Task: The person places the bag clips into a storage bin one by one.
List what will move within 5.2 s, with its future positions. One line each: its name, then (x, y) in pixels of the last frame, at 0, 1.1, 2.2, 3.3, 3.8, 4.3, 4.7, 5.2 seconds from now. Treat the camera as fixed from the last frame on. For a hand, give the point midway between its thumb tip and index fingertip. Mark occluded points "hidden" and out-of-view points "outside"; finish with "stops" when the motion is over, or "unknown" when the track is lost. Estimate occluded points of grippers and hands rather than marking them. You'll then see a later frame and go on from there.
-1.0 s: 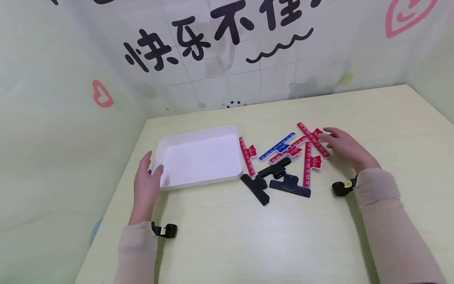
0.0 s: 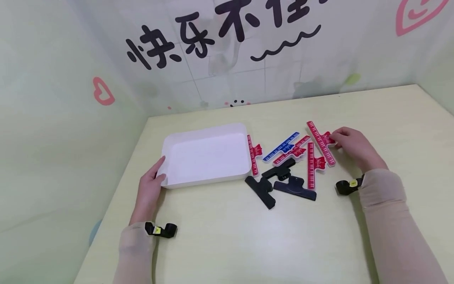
red piano-key bag clip: hidden (313, 127) (283, 131) (254, 143) (241, 145) (219, 146) (200, 149) (194, 153)

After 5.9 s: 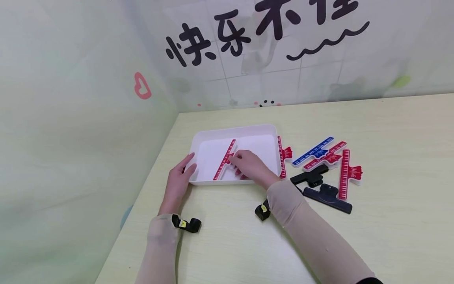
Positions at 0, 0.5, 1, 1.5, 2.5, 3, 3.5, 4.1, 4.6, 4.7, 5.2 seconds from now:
right hand: (224, 162) (224, 163) (222, 162) (220, 161) (219, 164) (222, 150) (247, 134) (267, 132) (276, 139) (277, 139) (280, 141)

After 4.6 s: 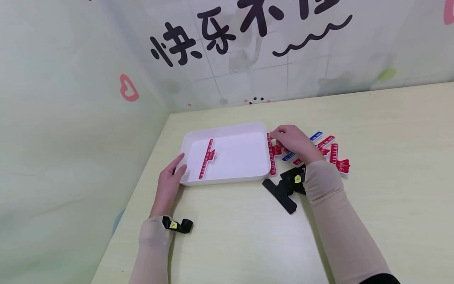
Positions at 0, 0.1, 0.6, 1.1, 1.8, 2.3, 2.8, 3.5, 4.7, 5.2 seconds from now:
red piano-key bag clip: (273, 152) (273, 152) (273, 152) (273, 152) (273, 153) (274, 151) (274, 149) (278, 143) (243, 135) (226, 145)
right hand: (265, 136) (266, 137) (269, 138) (269, 142) (270, 148) (271, 145) (271, 142) (275, 134) (243, 127) (225, 139)

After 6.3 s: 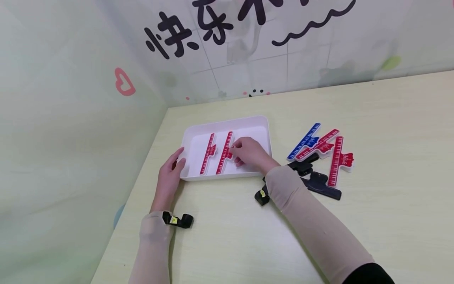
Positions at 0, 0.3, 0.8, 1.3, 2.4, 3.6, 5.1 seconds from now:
red piano-key bag clip: (226, 152) (225, 153) (225, 155) (223, 154) (216, 152) stops
right hand: (223, 151) (223, 152) (225, 149) (222, 153) (215, 152) (217, 147) (271, 118)

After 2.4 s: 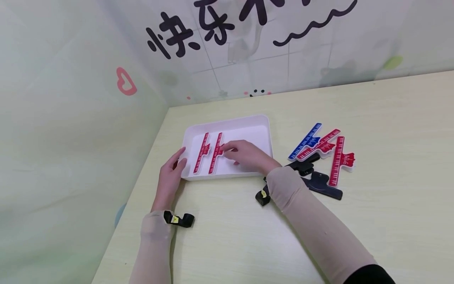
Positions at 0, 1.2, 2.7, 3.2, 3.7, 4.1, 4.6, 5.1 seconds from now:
blue piano-key bag clip: (307, 141) (307, 141) (307, 141) (307, 141) (304, 141) (299, 138) (293, 132) (294, 132)
right hand: (217, 152) (218, 147) (272, 118) (293, 121) (291, 123) (288, 122) (286, 120) (295, 124)

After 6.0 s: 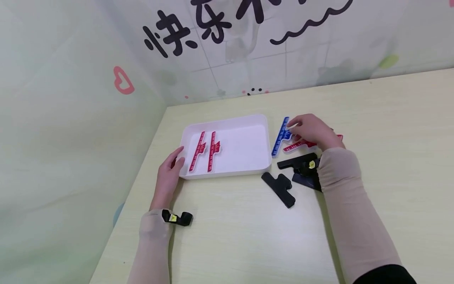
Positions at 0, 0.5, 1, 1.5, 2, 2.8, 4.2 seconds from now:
blue piano-key bag clip: (282, 136) (282, 138) (280, 132) (273, 125) (261, 125) (243, 135) (233, 149)
right hand: (283, 128) (280, 133) (278, 125) (273, 118) (261, 119) (242, 130) (230, 147)

